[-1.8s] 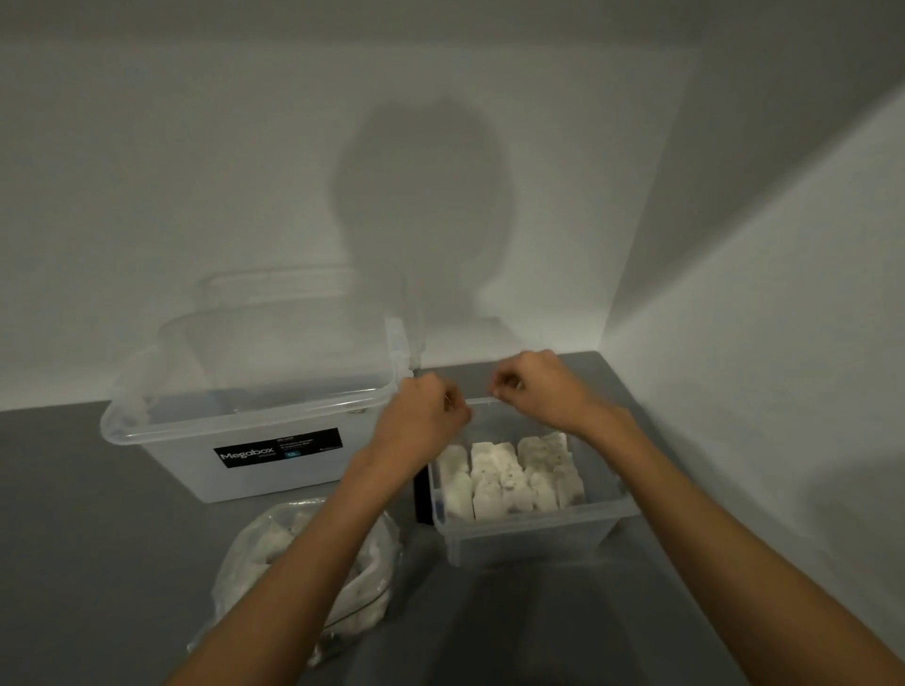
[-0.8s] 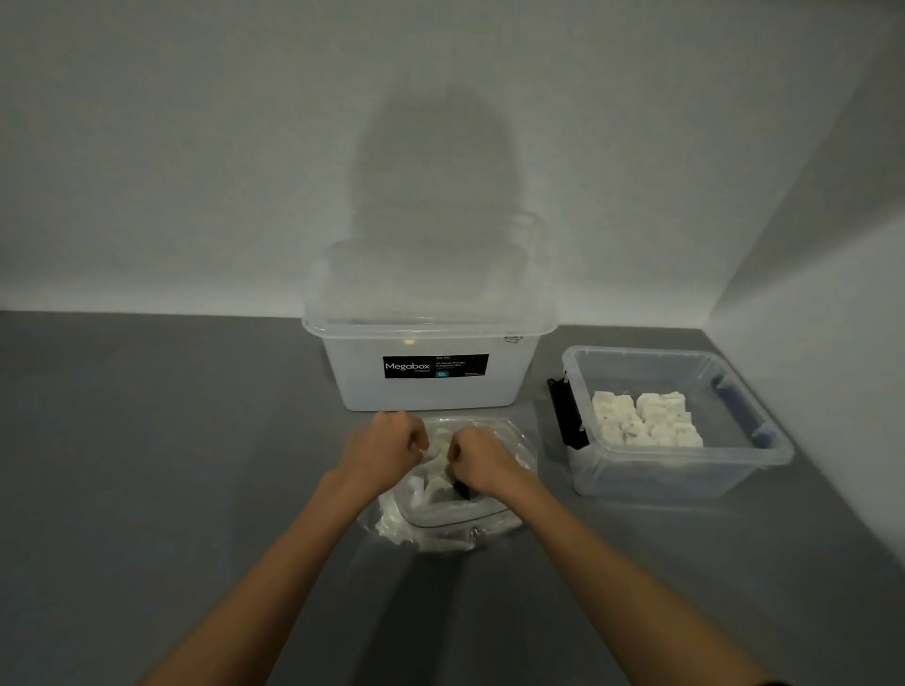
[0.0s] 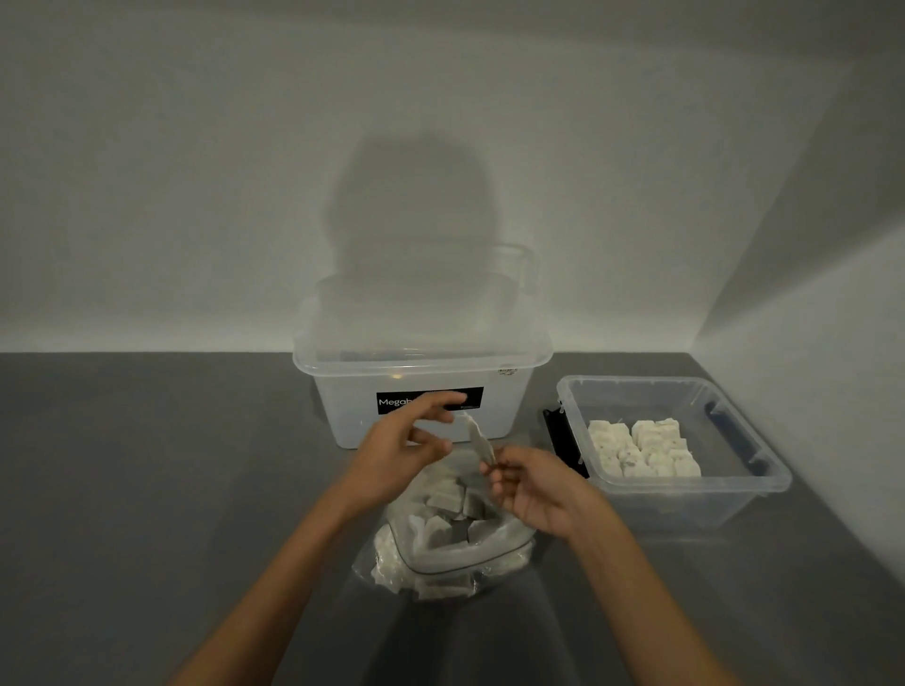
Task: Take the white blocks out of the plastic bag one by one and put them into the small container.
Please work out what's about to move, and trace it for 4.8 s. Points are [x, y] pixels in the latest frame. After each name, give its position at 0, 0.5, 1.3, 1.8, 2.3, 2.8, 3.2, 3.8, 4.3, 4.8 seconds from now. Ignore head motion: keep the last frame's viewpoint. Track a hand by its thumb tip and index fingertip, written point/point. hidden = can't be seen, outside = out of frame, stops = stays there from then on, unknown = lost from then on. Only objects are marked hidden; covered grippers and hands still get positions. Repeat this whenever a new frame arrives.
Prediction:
white block: [479, 441] [449, 445] [447, 412] [579, 380] [593, 465] [580, 481] [582, 476] [608, 464] hidden hidden
white block: hidden hidden [469, 456] [647, 370] [670, 437] [658, 442] [685, 450] [682, 474] hidden hidden
left hand: [451, 440]/[462, 398] [448, 429]/[452, 427] [445, 396]/[441, 395] [582, 363]/[580, 363] [622, 457]/[626, 459] [595, 446]/[589, 444] [612, 441]/[605, 435] [652, 408]/[647, 407] [548, 406]/[549, 401] [428, 487]/[438, 486]
right hand: [486, 460]/[476, 458] [473, 475]/[466, 475] [497, 437]/[488, 438] [672, 340]/[656, 343] [693, 405]/[673, 412] [670, 413]/[656, 418] [692, 412]/[681, 422] [688, 435]/[670, 431] [600, 385]/[601, 390] [463, 509]/[445, 504]

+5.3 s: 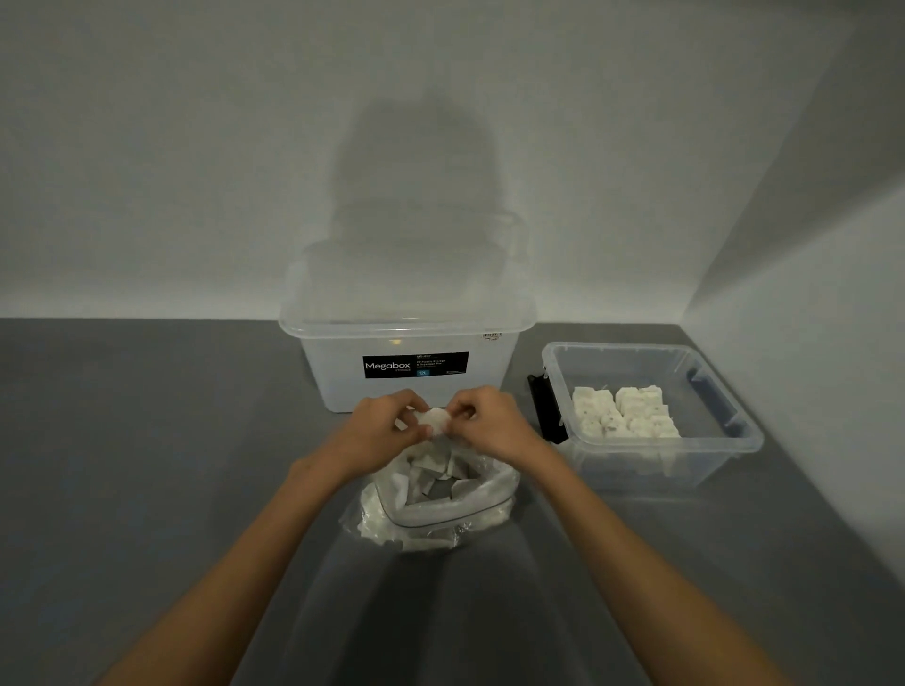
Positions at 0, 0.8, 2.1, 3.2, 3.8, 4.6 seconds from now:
white block: [436, 423] [411, 424] hidden [617, 374] [606, 417] hidden
white block: hidden hidden [464, 418] [647, 371] [632, 428] hidden
left hand: [432, 429]/[429, 411] [400, 405]/[406, 401] [455, 415]/[454, 421] [608, 355]/[612, 355] [596, 426]/[597, 411] [594, 415]/[586, 402]
right hand: [450, 426]/[444, 422] [435, 454]/[438, 458] [460, 397]/[458, 400] [642, 358]/[640, 356] [631, 414]/[620, 413] [614, 426]/[606, 409]

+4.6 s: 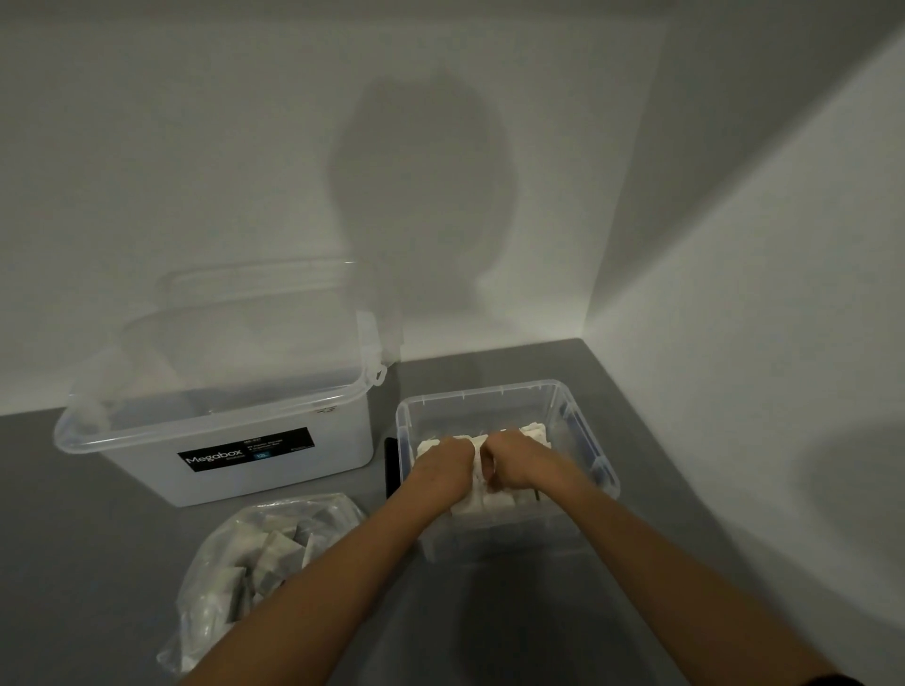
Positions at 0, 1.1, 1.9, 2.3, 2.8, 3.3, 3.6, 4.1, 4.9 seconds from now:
white block: hidden hidden [276, 551] [240, 543] [226, 550] [232, 539] [230, 527] [227, 503] [468, 475]
white block: hidden hidden hidden hidden [288, 550] [284, 489] [257, 484] [270, 497] [503, 438]
left hand: [464, 472]/[460, 454] [275, 557]/[284, 555] [262, 527]/[271, 526] [228, 523]/[235, 524] [211, 520]/[223, 525] [230, 522]/[234, 522] [242, 496]/[243, 499] [262, 487]/[260, 479] [460, 464]/[464, 461]
right hand: [487, 479]/[484, 458] [294, 535]/[290, 541] [326, 524]/[308, 531] [315, 552]/[299, 534] [298, 519]/[293, 526] [303, 490]/[296, 493] [269, 511]/[248, 518] [257, 469]/[259, 465] [508, 418]/[498, 422]

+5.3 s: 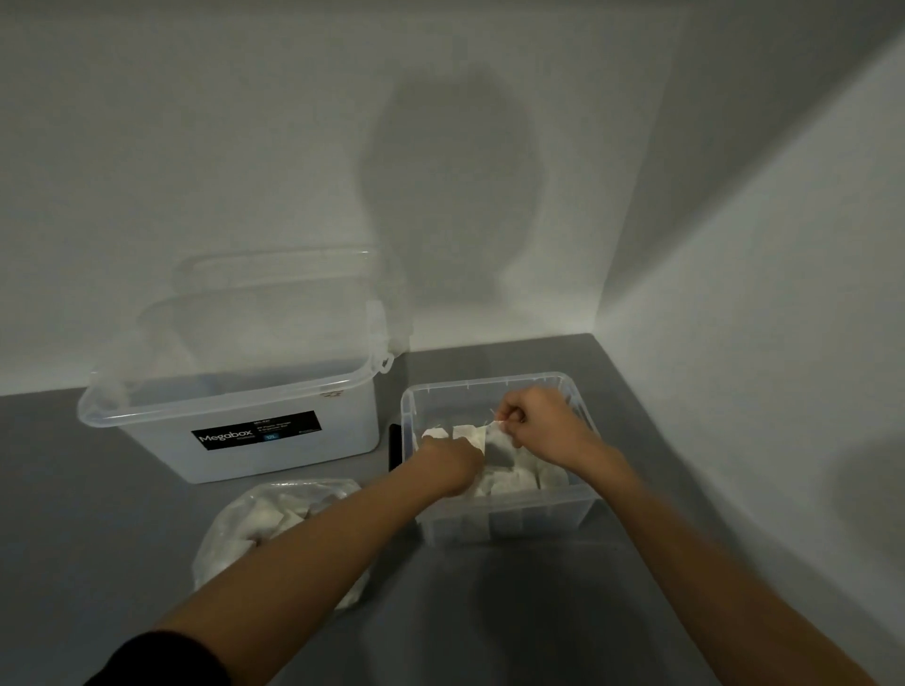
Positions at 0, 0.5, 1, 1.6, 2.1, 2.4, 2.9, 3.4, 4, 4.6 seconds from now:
white block: [501, 444] [533, 469] hidden hidden hidden hidden hidden hidden hidden hidden
white block: hidden hidden hidden hidden hidden hidden [262, 511] [261, 491] [213, 501] [201, 508]
left hand: [452, 471]/[459, 446] [469, 459]/[467, 445] [487, 455]/[482, 441] [420, 417]/[424, 414] [261, 490]/[265, 493] [242, 517]/[250, 519] [266, 528]/[283, 489] [261, 510]/[265, 489] [211, 478]/[217, 470] [197, 480]/[209, 486]
right hand: [508, 420]/[498, 423] [535, 445]/[527, 452] [532, 478]/[523, 464] [473, 402]/[471, 408] [285, 503]/[281, 509] [300, 548]/[298, 534] [284, 506]/[283, 501] [275, 477]/[266, 471] [290, 506]/[295, 520] [299, 491]/[296, 496]

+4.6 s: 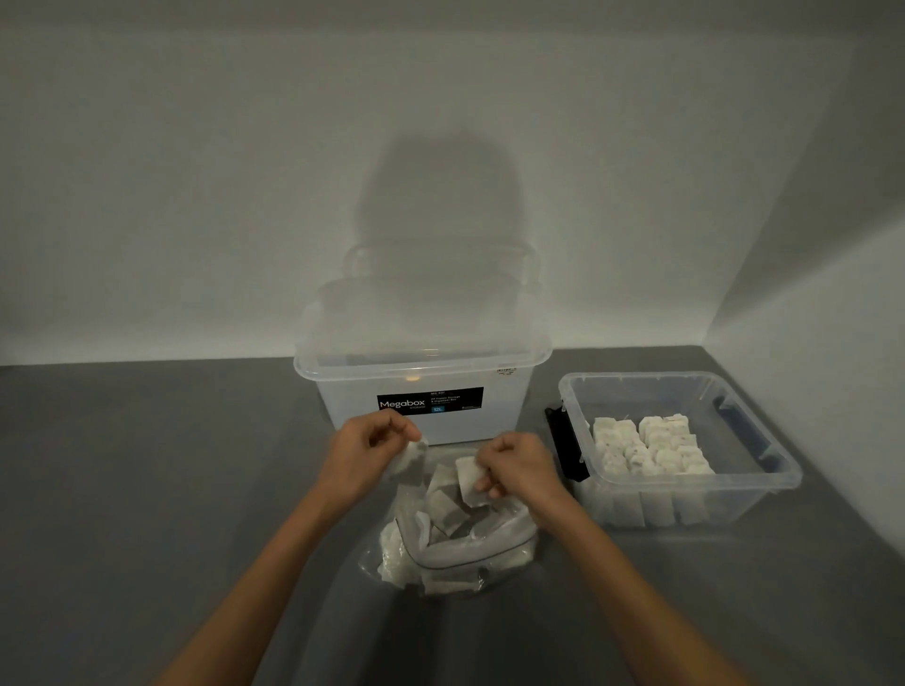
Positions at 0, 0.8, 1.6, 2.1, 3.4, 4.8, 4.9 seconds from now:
white block: [407, 461] [435, 439] [439, 425] [561, 393] [676, 440] hidden hidden
white block: [472, 481] [465, 414] [506, 413] [676, 376] hidden hidden hidden
left hand: [400, 436]/[416, 442] [450, 414]/[444, 420] [450, 407]/[455, 392] [570, 372]/[569, 371] [680, 415]/[685, 419] [669, 399]/[676, 396] [623, 400]/[630, 395]
right hand: [481, 458]/[479, 462] [489, 429]/[486, 425] [510, 390]/[498, 381] [688, 352]/[676, 354] [718, 393]/[705, 400] [697, 394]/[682, 393] [664, 392]/[648, 389]

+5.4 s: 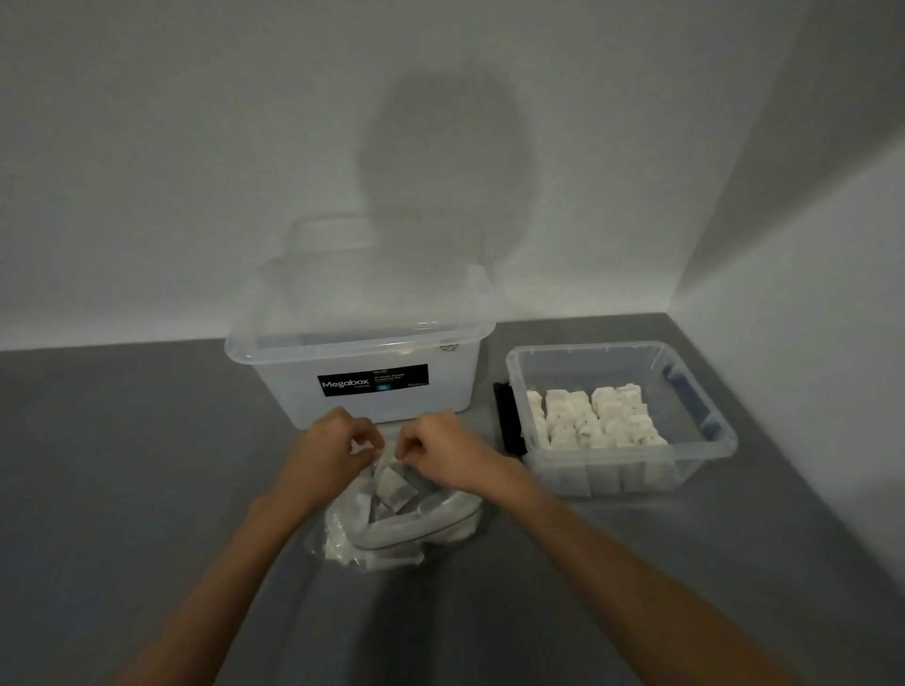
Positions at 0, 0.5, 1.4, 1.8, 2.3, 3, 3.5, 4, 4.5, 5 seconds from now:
white block: hidden [391, 483] [368, 447] [387, 438] [370, 422] [365, 392] [378, 405] [356, 421] [352, 436] [350, 447]
left hand: [374, 455]/[382, 448] [369, 469]/[379, 457] [362, 411]/[354, 400] [367, 403]/[375, 396] [367, 399]/[377, 394] [348, 405]/[352, 402] [355, 384]/[351, 367] [353, 403]/[354, 401] [347, 414]/[352, 411] [342, 425]/[352, 425]
right hand: [409, 450]/[400, 455] [405, 483]/[402, 479] [350, 470]/[369, 404] [378, 447]/[371, 428] [410, 460]/[396, 434] [383, 395]/[379, 392] [384, 389]/[370, 383] [411, 447]/[401, 453] [389, 482]/[399, 469] [416, 456]/[424, 466]

